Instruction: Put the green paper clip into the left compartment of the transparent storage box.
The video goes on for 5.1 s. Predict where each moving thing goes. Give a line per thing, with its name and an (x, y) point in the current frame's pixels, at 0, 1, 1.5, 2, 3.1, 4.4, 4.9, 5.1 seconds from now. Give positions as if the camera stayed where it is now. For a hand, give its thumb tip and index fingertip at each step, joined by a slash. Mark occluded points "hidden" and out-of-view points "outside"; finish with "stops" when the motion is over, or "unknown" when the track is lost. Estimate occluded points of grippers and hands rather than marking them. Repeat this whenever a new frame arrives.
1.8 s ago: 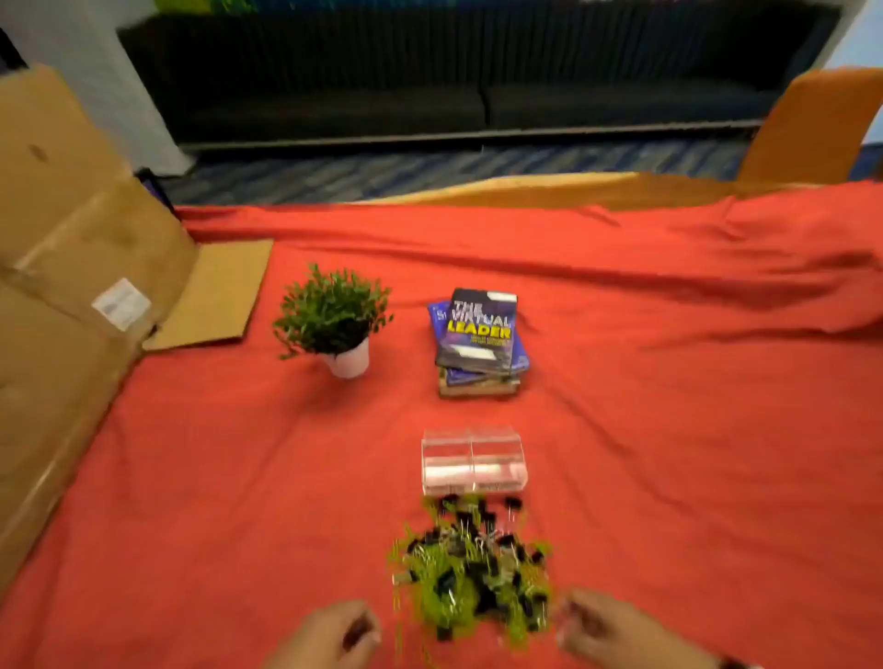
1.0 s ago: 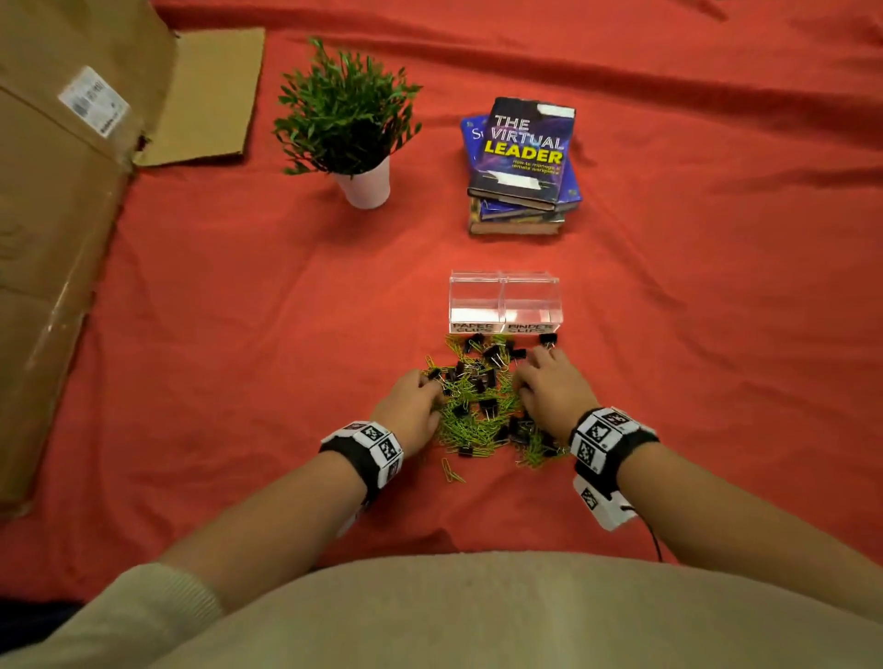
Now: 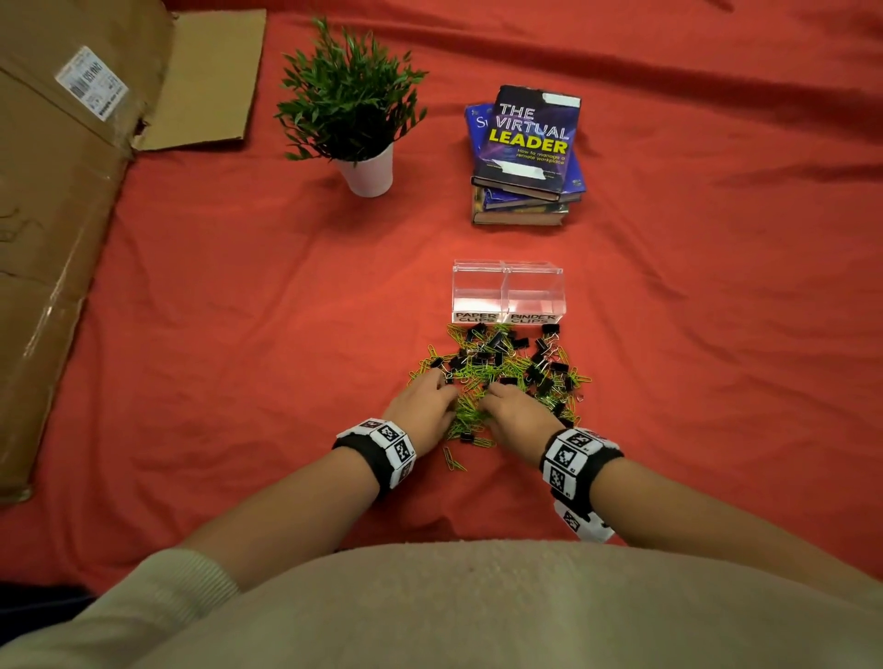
left hand: (451, 411)/(449, 400) (458, 390)/(458, 388) (477, 280)/(479, 282) (458, 367)/(464, 363) (448, 408)/(442, 398) (474, 331)/(473, 317) (432, 432)/(437, 403) (435, 425)/(433, 408)
right hand: (488, 419)/(481, 409) (485, 289)/(475, 280) (509, 389)/(507, 385) (505, 390)/(490, 380) (487, 395)/(486, 394) (490, 444)/(479, 388) (487, 435)/(472, 413) (486, 432)/(475, 423)

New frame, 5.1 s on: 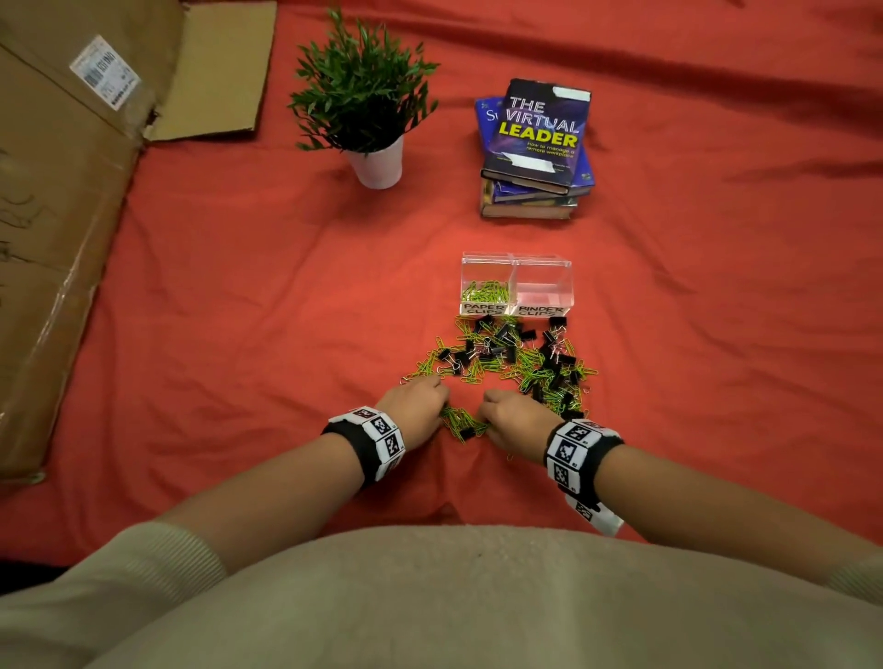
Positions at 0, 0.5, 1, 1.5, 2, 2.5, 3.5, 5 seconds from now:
bunch of green paper clips: hidden (486, 369) (487, 286) hidden hidden hidden hidden hidden
bunch of green paper clips: hidden hidden hidden (462, 341) (496, 289) hidden hidden hidden
bunch of green paper clips: hidden hidden hidden hidden hidden (457, 421) (457, 421) (485, 278)
left hand: (442, 415)/(440, 398) (442, 408)/(439, 402) (437, 417)/(439, 409) (464, 345)/(462, 342) (492, 304)/(498, 285) (434, 440)/(420, 419) (428, 418)/(420, 418) (428, 408)/(432, 397)
right hand: (493, 421)/(482, 413) (491, 373)/(494, 374) (496, 293)/(492, 287) (484, 426)/(462, 404) (489, 424)/(489, 416) (488, 410)/(483, 410) (500, 393)/(495, 403) (493, 278)/(486, 271)

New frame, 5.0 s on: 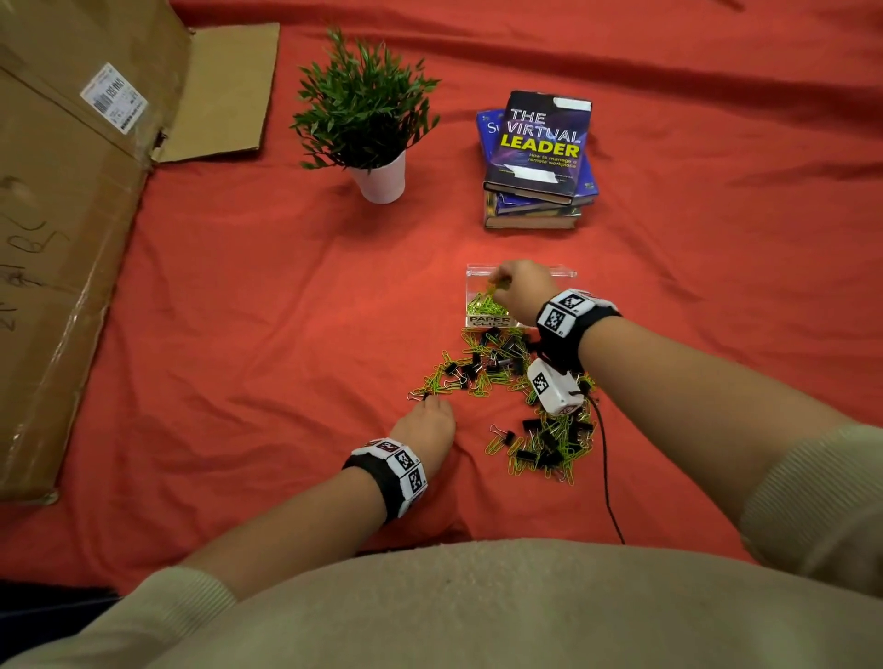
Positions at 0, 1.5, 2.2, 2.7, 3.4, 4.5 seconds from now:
left hand: (436, 423)/(440, 411) (491, 451)/(481, 436) (413, 387)/(424, 385) (428, 404)/(427, 391) (486, 398)/(476, 374) (439, 394)/(433, 376)
right hand: (499, 291)/(491, 284) (510, 419)/(506, 409) (510, 363)/(497, 374) (478, 394)/(474, 384) (495, 382)/(478, 370) (456, 384)/(459, 359)

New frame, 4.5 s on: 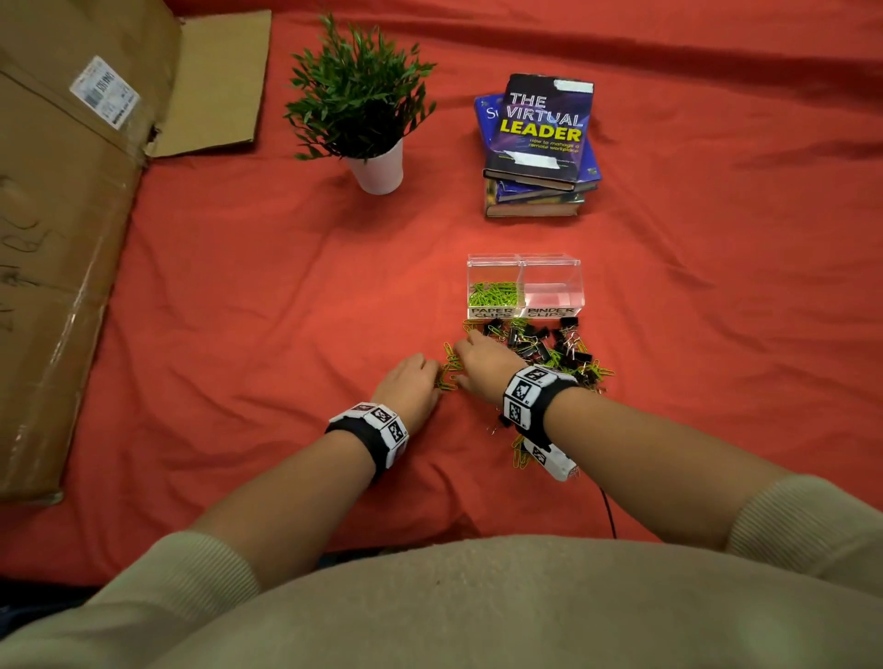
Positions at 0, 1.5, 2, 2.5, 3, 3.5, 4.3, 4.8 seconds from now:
left hand: (442, 387)/(435, 369) (488, 282)/(486, 279) (465, 306)/(483, 302) (434, 406)/(421, 388) (425, 389)/(423, 388) (443, 357)/(443, 361) (434, 353)/(442, 352) (440, 359)/(449, 352)
right hand: (458, 376)/(461, 351) (504, 354)/(505, 356) (486, 389)/(478, 377) (476, 401)/(474, 390) (490, 353)/(482, 369) (469, 367)/(481, 367) (488, 340)/(477, 325) (493, 357)/(496, 348)

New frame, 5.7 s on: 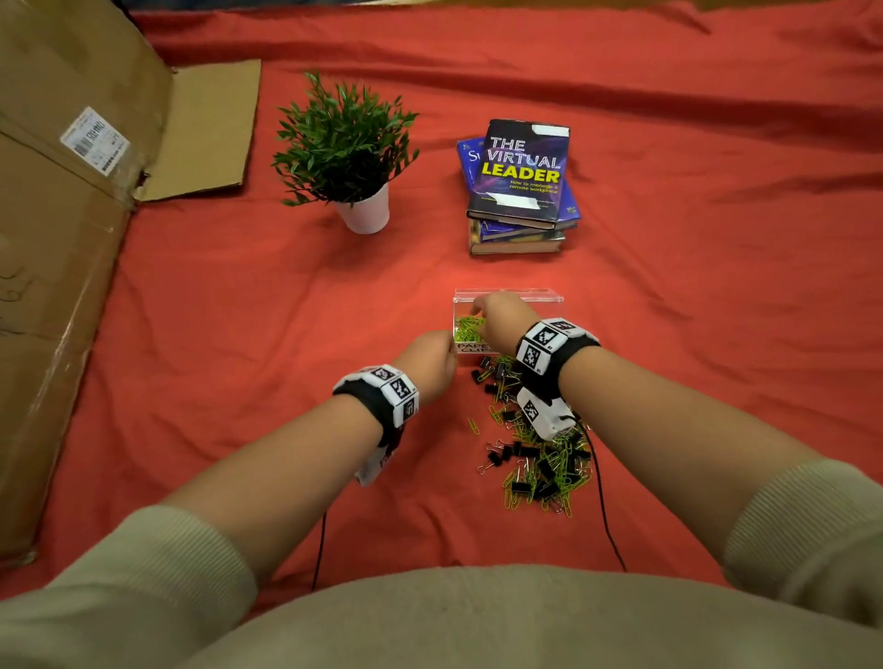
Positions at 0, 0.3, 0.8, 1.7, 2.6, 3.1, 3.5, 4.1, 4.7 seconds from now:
left hand: (450, 350)/(450, 354) (470, 313)/(481, 312) (474, 425)/(477, 416) (488, 366)/(483, 377) (465, 383)/(471, 380) (493, 391)/(484, 376) (488, 395)/(482, 383) (461, 392)/(458, 394) (467, 310)/(471, 311)
right hand: (488, 323)/(476, 316) (517, 361)/(510, 366) (511, 403)/(507, 394) (541, 375)/(529, 375) (526, 373)/(524, 366) (521, 389)/(530, 380) (519, 395)/(532, 399) (491, 321)/(485, 322) (516, 369)/(509, 358)

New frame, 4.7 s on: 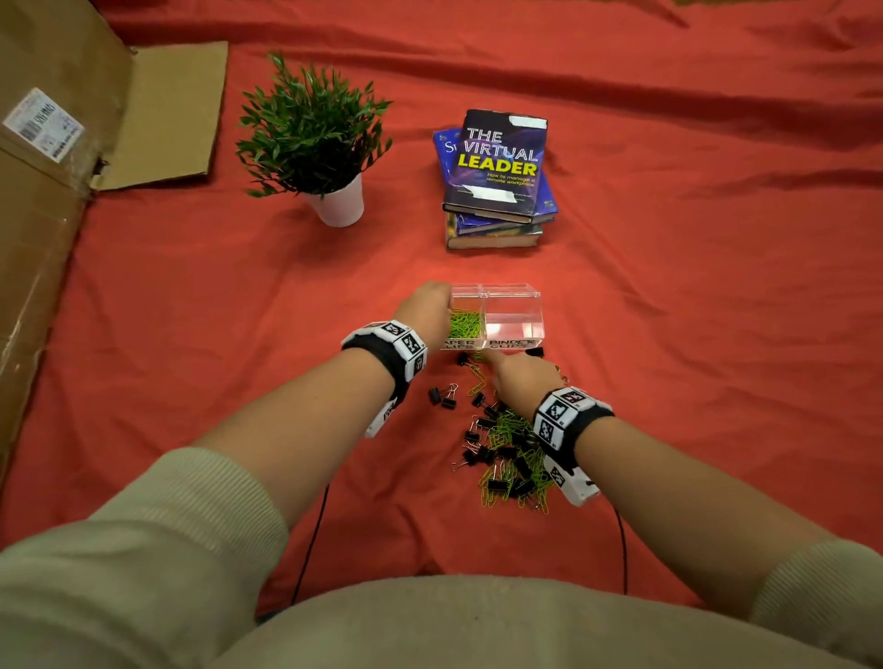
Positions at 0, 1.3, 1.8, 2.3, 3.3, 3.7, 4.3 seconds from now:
left hand: (442, 306)/(447, 307) (448, 358)/(449, 363) (484, 383)/(478, 377) (474, 393)/(465, 381) (460, 393)/(453, 387) (461, 364)/(473, 366) (457, 384)/(471, 359)
right hand: (493, 365)/(486, 354) (509, 378)/(512, 379) (505, 358)/(507, 376) (496, 383)/(503, 378) (485, 393)/(490, 378) (516, 370)/(497, 372) (537, 400)/(531, 391)

